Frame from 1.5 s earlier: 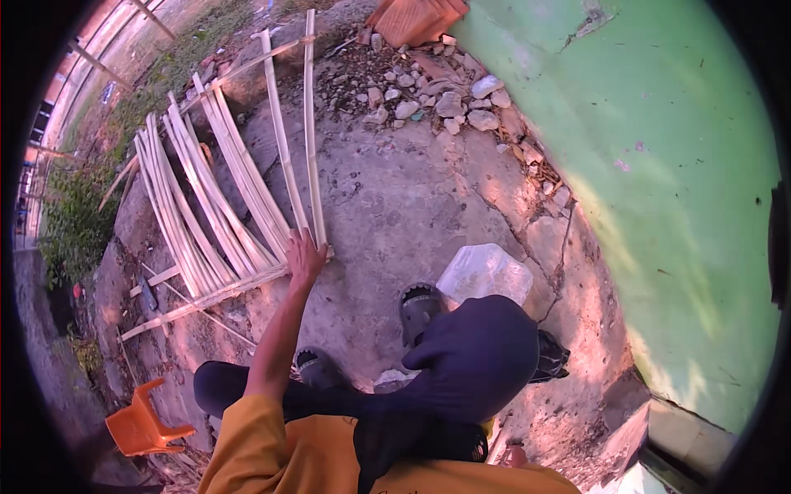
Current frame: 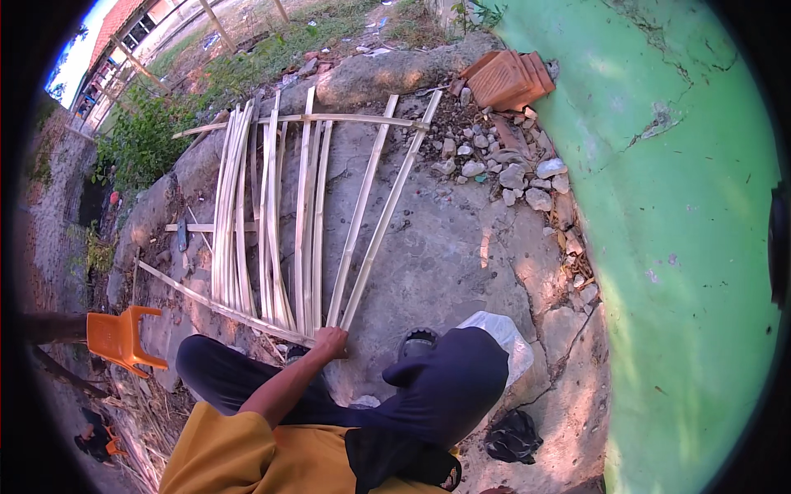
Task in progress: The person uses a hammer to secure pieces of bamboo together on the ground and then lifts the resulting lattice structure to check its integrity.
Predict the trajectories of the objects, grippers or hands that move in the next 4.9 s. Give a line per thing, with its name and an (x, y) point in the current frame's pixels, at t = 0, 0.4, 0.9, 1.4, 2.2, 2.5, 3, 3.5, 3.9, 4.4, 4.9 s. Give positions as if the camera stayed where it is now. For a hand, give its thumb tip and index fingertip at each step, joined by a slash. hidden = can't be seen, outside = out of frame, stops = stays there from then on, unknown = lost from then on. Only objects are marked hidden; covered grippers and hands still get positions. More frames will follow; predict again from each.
hammer with teal grip: hidden (568, 374) (449, 245) (437, 252) (471, 248) (461, 236) (448, 232) (445, 230) (470, 234) (555, 343) (515, 331)
bamboo lattice frame: (362, 204) (360, 213) (363, 224) (359, 233) (369, 269) (366, 271) (358, 256) (364, 243) (370, 224) stops
left hand: (347, 353)/(339, 340) (329, 322)/(314, 320) (302, 333)/(295, 343) (300, 339)/(292, 349) (290, 385)/(279, 390) (279, 376)/(263, 376) (379, 306)/(372, 291) (369, 306)/(366, 293) (341, 199)/(341, 196) (373, 246)/(362, 239) (406, 241)/(398, 228)
right hand: (511, 452)/(520, 460) (564, 346)/(581, 343) (431, 218)/(439, 217) (415, 226)/(425, 222) (449, 216)/(458, 210) (442, 199)/(450, 198) (430, 188)/(437, 191) (433, 186)/(442, 184) (451, 198)/(459, 195) (533, 313)/(539, 305) (508, 332)/(516, 316)

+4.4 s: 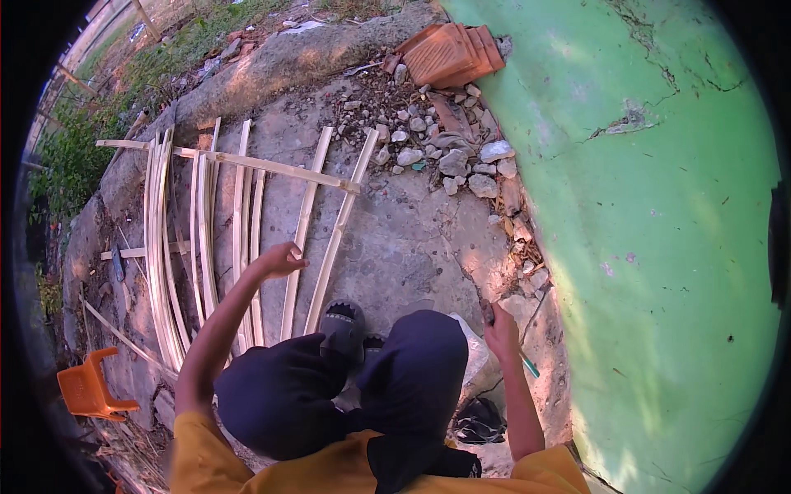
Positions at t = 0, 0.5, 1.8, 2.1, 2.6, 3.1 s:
hammer with teal grip: (510, 342) (467, 330) (386, 189) (390, 194) (399, 191) (395, 182)
bamboo lattice frame: (304, 225) (304, 230) (300, 244) stops
left hand: (307, 260)/(295, 250) (342, 244)/(332, 229) (340, 248)/(329, 241) (339, 231)/(331, 233) (342, 179)/(344, 189) (341, 177)/(350, 193)
right hand: (485, 313)/(490, 305) (460, 332)/(467, 315) (354, 190)/(365, 179) (354, 189)/(363, 176) stops

